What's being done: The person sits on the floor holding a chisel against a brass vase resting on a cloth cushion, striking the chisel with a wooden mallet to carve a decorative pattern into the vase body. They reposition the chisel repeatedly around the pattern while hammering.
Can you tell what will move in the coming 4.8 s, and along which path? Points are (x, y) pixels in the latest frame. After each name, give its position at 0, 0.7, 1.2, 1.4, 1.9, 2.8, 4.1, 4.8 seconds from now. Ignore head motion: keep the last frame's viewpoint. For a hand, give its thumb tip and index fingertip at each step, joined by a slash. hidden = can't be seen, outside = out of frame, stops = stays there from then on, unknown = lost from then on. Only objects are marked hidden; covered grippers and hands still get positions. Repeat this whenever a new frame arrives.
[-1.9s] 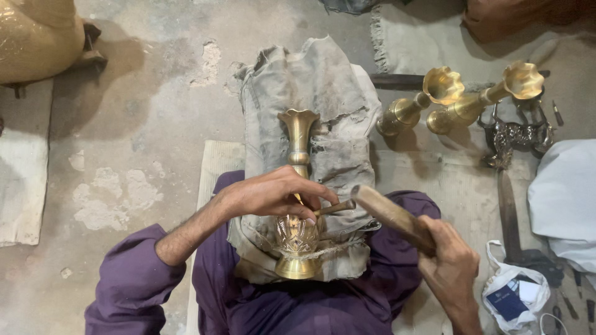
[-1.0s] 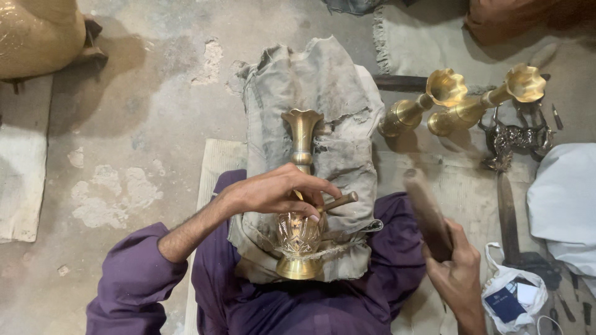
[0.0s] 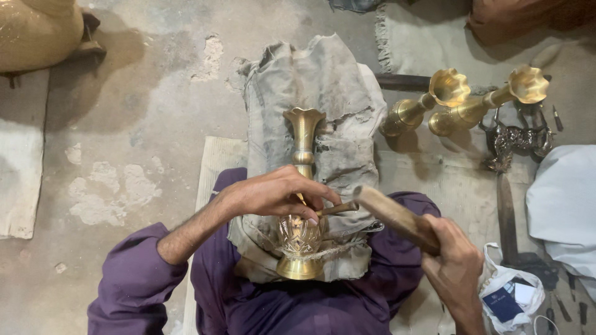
wooden mallet stick: (400, 220) (417, 216) (402, 221) (425, 228) (426, 217) (446, 221) (410, 216) (429, 217)
right hand: (420, 245)/(425, 220) (424, 242)/(436, 215) (426, 246)/(427, 216) (417, 242)/(425, 220) (425, 240)/(436, 214) (416, 239)/(428, 216) (428, 242)/(429, 218) (428, 234)/(436, 213)

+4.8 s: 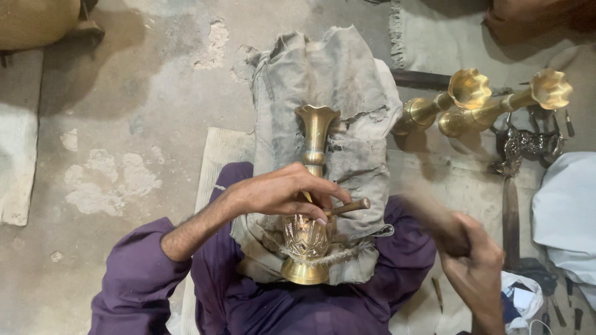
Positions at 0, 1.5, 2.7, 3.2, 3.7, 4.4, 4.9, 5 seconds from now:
metal chisel: (348, 207) (346, 210) (347, 210) (347, 209) (348, 206) (347, 196) stops
wooden mallet stick: (436, 220) (456, 231) (472, 218) (485, 215) (431, 216) (416, 205) (481, 197) (420, 201)
right hand: (434, 236)/(444, 216) (427, 246)/(437, 221) (434, 239)/(444, 215) (432, 240)/(441, 217) (441, 234)/(445, 214) (446, 234)/(444, 205) (439, 226)/(447, 203) (449, 232)/(450, 200)

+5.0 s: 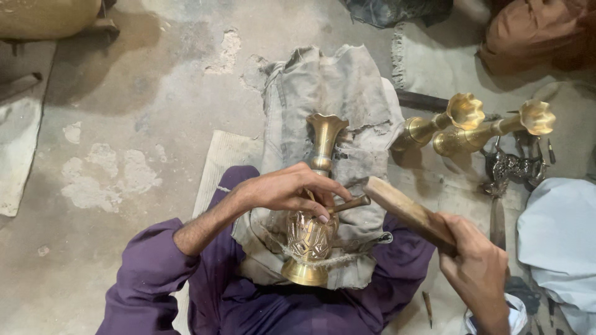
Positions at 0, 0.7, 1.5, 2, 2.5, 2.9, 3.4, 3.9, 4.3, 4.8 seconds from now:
metal chisel: (349, 205) (346, 200) (333, 175) (337, 175) (334, 172) (334, 172) (335, 172) (336, 173) stops
wooden mallet stick: (413, 216) (455, 208) (456, 259) (432, 191) (413, 166) (401, 171) (408, 168) (427, 158) (414, 170) (427, 169)
left hand: (329, 221)/(354, 198) (327, 216)/(352, 193) (325, 202)/(336, 168) (327, 201)/(339, 167) (328, 199)/(336, 164) (328, 199)/(334, 165) (328, 198)/(336, 165) stops
right hand: (440, 247)/(442, 216) (435, 242)/(443, 213) (365, 271)/(380, 263) (412, 228)/(424, 202) (413, 205)/(424, 166) (428, 201)/(424, 155) (430, 204)/(425, 159) (433, 206)/(429, 156) (430, 210)/(431, 162) (433, 211)/(438, 165)

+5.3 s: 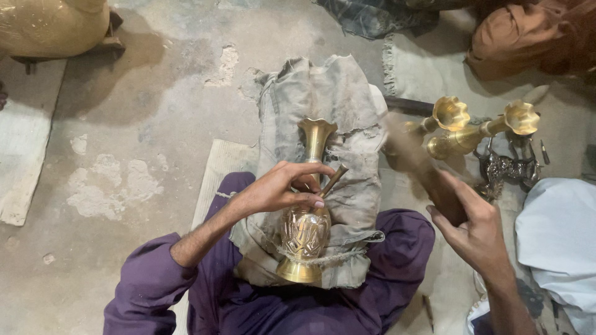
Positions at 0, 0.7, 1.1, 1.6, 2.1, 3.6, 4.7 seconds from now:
wooden mallet stick: (428, 173) (404, 192) (407, 189) (401, 189) (399, 191) (410, 185) (418, 183)
right hand: (433, 218)/(435, 171) (430, 228)/(426, 179) (427, 221)/(425, 176) (425, 223)/(421, 177) (426, 227)/(420, 182) (430, 215)/(431, 175) (432, 212)/(431, 172)

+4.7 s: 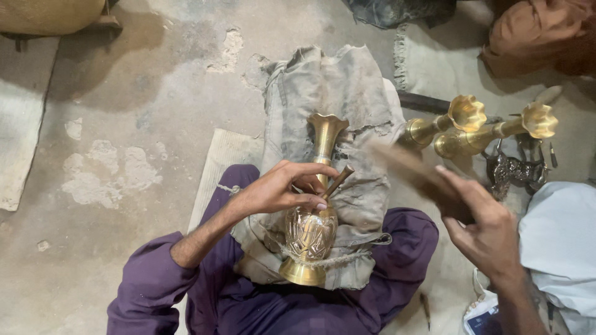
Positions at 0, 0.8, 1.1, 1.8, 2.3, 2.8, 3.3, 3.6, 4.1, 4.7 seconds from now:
wooden mallet stick: (426, 182) (417, 183) (425, 182) (421, 187) (424, 188) (418, 187) (443, 177) (414, 185) (442, 176) (414, 183)
right hand: (438, 213)/(440, 172) (440, 215)/(440, 174) (441, 213)/(443, 172) (443, 217)/(442, 175) (448, 217)/(448, 174) (452, 222)/(443, 176) (445, 207)/(454, 161) (446, 217)/(438, 172) (446, 210)/(454, 161) (448, 219)/(433, 173)

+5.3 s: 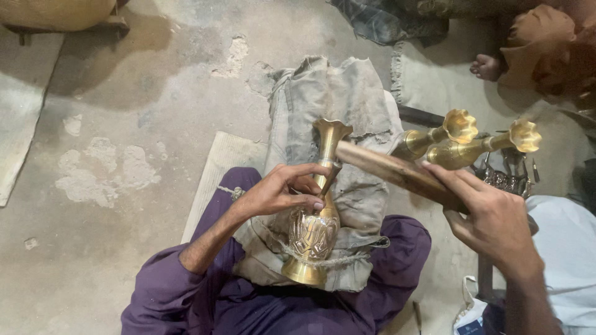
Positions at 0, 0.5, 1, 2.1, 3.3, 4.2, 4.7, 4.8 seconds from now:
metal chisel: (329, 182) (329, 180) (330, 180) (314, 175) (316, 175) (322, 178) stops
wooden mallet stick: (408, 177) (435, 177) (436, 178) (407, 128) (392, 166) (404, 156) (404, 165) (421, 147)
left hand: (321, 206)/(333, 175) (322, 202)/(332, 172) (320, 201)/(332, 169) (309, 200)/(319, 169) (310, 197)/(317, 169) (315, 204)/(326, 172) stops
right hand: (447, 206)/(433, 166) (433, 198)/(433, 151) (437, 202)/(437, 156) (420, 178)/(416, 131) (431, 190)/(408, 149) (436, 189)/(424, 145) (435, 193)/(419, 147) (432, 192)/(421, 144)

